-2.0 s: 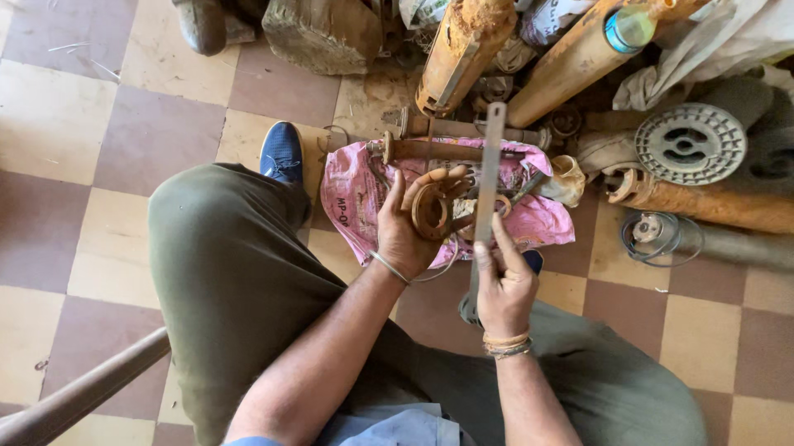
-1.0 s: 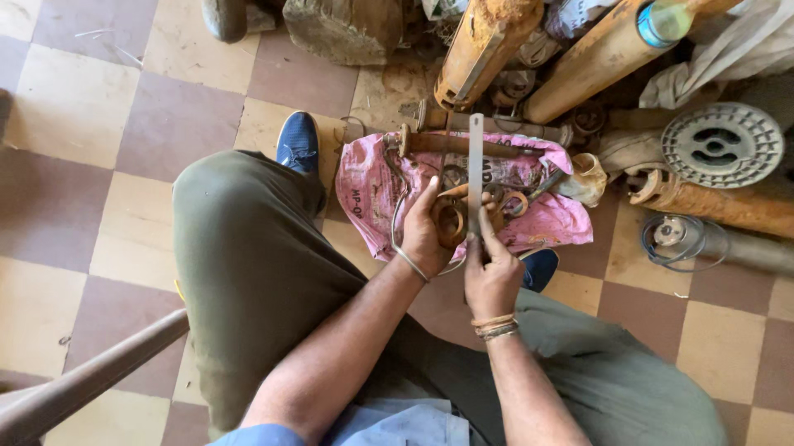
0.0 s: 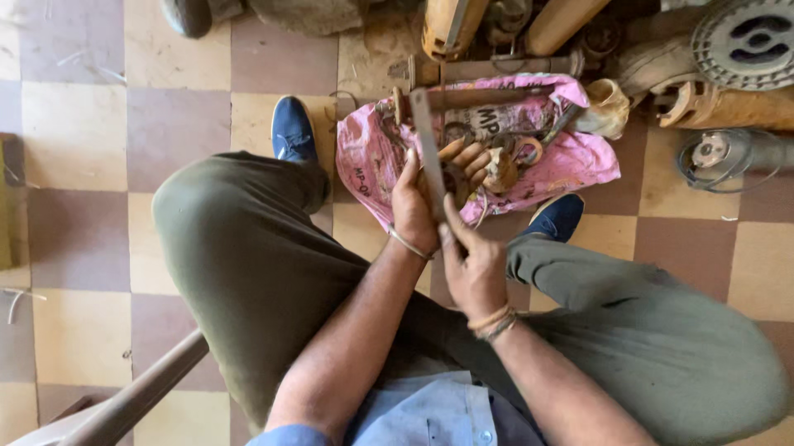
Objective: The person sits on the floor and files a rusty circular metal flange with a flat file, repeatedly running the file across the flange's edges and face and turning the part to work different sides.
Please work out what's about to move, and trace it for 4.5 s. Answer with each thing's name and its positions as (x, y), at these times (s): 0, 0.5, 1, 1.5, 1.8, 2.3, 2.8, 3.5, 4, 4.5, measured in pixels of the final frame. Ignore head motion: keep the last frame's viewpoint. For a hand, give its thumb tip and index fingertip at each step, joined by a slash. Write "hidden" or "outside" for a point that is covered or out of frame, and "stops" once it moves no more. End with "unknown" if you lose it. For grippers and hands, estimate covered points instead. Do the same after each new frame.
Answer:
rusty circular metal flange: (444, 186) (452, 189) (457, 190) (460, 188) (461, 189) (458, 188) (443, 181) (449, 183) stops
long flat steel file blade: (437, 186) (475, 167) (476, 162) (475, 158) (484, 156) (468, 169) (555, 138) (474, 170) (470, 171) (475, 153)
left hand: (410, 145)/(470, 138) (423, 147)/(477, 143) (436, 158)/(472, 144) (433, 162)/(455, 150) (433, 163)/(449, 153) (433, 163)/(448, 153) (415, 155)/(448, 145) (423, 149)/(456, 134) (404, 133)/(481, 138) (401, 137)/(474, 144)
right hand: (456, 215)/(463, 185) (469, 210)/(478, 180) (465, 204)/(476, 175) (467, 200)/(477, 173) (470, 196)/(479, 169) (471, 195)/(482, 165) (542, 178)/(563, 149) (481, 205)/(492, 174) (477, 203)/(487, 171) (475, 200)/(481, 168)

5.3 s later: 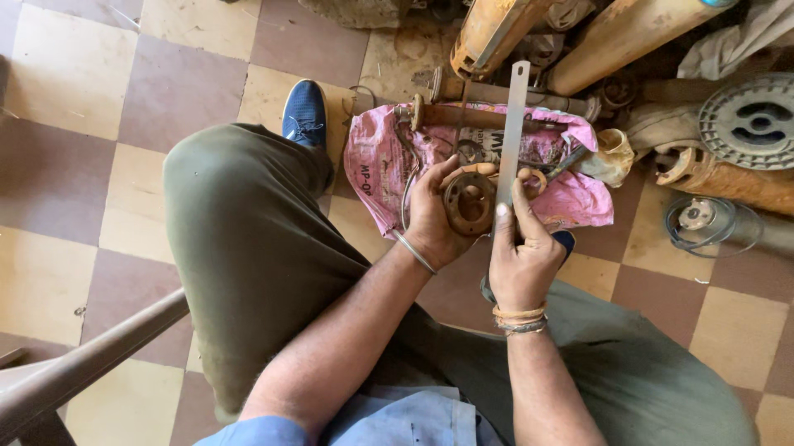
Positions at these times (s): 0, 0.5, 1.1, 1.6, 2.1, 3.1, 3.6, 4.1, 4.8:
rusty circular metal flange: (470, 203) (472, 205) (467, 205) (482, 208) (474, 202) (466, 192) (467, 188) (469, 189) (473, 185)
long flat steel file blade: (507, 177) (483, 181) (474, 183) (508, 177) (484, 179) (613, 197) (478, 247) (713, 265) (642, 271)
left hand: (451, 161)/(491, 167) (448, 153)/(505, 159) (445, 155)/(502, 158) (424, 153)/(517, 171) (419, 148)/(518, 164) (409, 143)/(497, 141) (409, 149)/(481, 152) (407, 147)/(482, 140) (412, 144)/(483, 138)
right hand: (504, 202)/(521, 180) (483, 212)/(498, 185) (479, 218)/(491, 190) (489, 216)/(504, 187) (484, 224)/(494, 195) (561, 284)/(553, 274) (505, 295)/(496, 300) (562, 298)/(527, 294) (556, 325)/(538, 320)

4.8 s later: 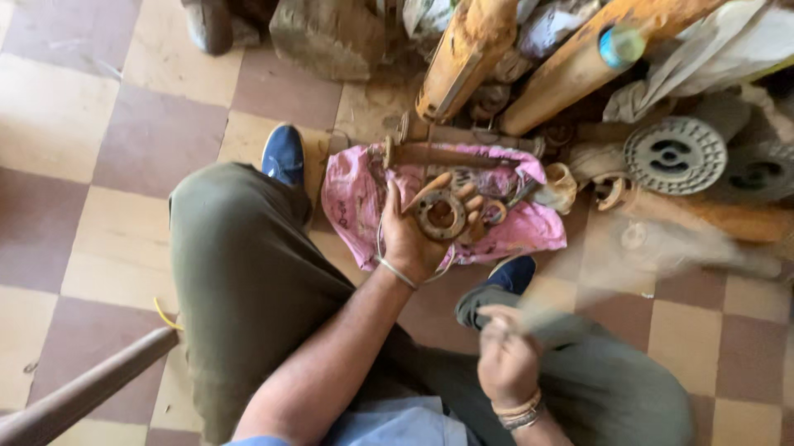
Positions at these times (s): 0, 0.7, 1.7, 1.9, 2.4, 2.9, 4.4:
long flat steel file blade: (583, 279) (490, 247) (443, 237) (509, 219) (599, 217) (576, 192) (461, 199)
left hand: (385, 180)/(446, 174) (412, 177)/(449, 170) (391, 177)/(465, 182) (390, 178)/(464, 183) (388, 178)/(467, 184) (388, 182)/(470, 189) (394, 178)/(478, 190)
right hand: (519, 331)/(504, 330) (508, 309)/(516, 281) (467, 309)/(468, 314) (496, 300)/(486, 309) (501, 290)/(492, 302) (493, 278)/(482, 288) (484, 263)/(488, 268)

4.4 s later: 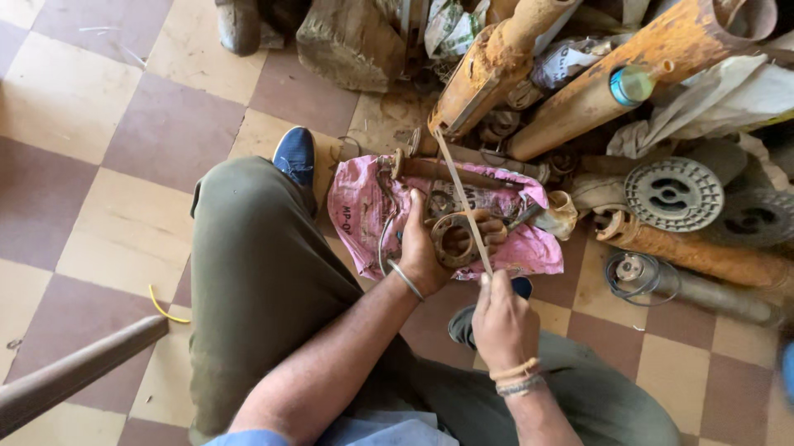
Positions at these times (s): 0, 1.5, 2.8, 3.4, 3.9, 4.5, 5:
rusty circular metal flange: (455, 239) (457, 238) (441, 237) (456, 235) (450, 234) (476, 242) (462, 244)
long flat steel file blade: (471, 217) (455, 271) (567, 257) (458, 274) (461, 275) (575, 241) (482, 230)
left hand: (408, 190)/(490, 210) (406, 190)/(484, 209) (408, 195)/(457, 210) (414, 190)/(481, 204) (419, 196)/(464, 209) (465, 212)/(473, 222) (437, 196)/(490, 211)
right hand: (490, 282)/(492, 288) (489, 343)/(494, 350) (540, 343)/(525, 346) (491, 343)/(495, 354) (489, 339)/(496, 349) (545, 312)/(524, 315) (495, 289)/(481, 291)

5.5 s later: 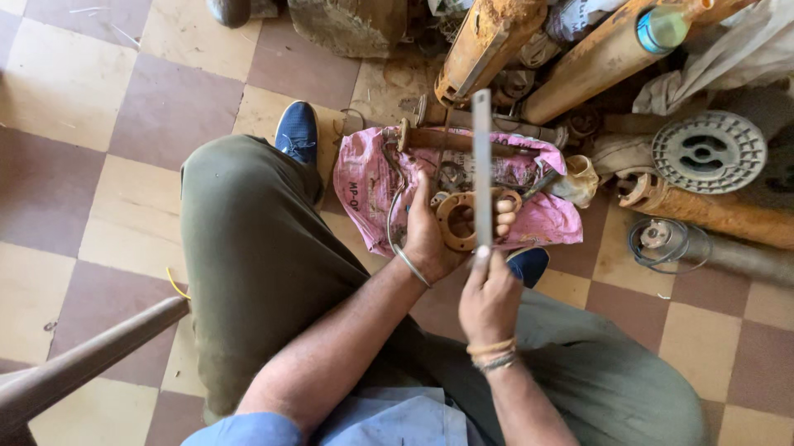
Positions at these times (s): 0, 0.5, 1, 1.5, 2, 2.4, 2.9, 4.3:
long flat steel file blade: (483, 192) (498, 186) (483, 185) (457, 188) (497, 180) (516, 179) (483, 182) (446, 203)
left hand: (416, 167)/(500, 185) (414, 175)/(496, 192) (415, 177)/(492, 191) (415, 176)/(492, 192) (441, 175)/(485, 182) (425, 174)/(478, 188) (419, 170)/(495, 185) (401, 184)/(479, 188)
right hand: (482, 246)/(477, 266) (485, 247)/(478, 264) (480, 249)/(474, 264) (474, 249)/(472, 251) (499, 233)/(486, 250) (513, 256)/(498, 246) (490, 250)/(503, 224) (474, 247)/(478, 219)

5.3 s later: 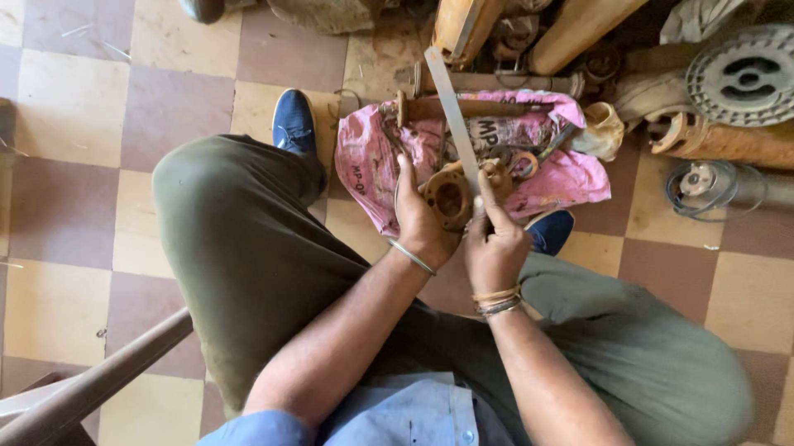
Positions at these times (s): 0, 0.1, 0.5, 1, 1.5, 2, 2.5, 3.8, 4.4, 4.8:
rusty circular metal flange: (448, 199) (442, 200) (442, 181) (451, 195) (452, 194) (441, 197) (438, 195) (444, 191) (443, 199) (448, 205)
long flat steel file blade: (464, 149) (430, 183) (468, 160) (483, 159) (468, 153) (440, 163) (425, 177) (479, 153) (444, 172) (466, 158)
left hand: (392, 158)/(466, 160) (390, 159)/(468, 160) (399, 147)/(467, 140) (401, 140)/(459, 143) (420, 152)/(482, 152) (389, 156)/(471, 158) (384, 159)/(475, 159) (400, 138)/(467, 130) (414, 147)/(477, 147) (412, 161)/(471, 153)
right hand: (472, 215)/(478, 186) (465, 223)/(466, 191) (487, 225)/(497, 198) (498, 233)/(508, 205) (485, 223)/(491, 197) (470, 220)/(471, 187) (465, 222)/(466, 188) (496, 225)/(506, 197) (470, 227)/(477, 199) (471, 216)/(476, 189)

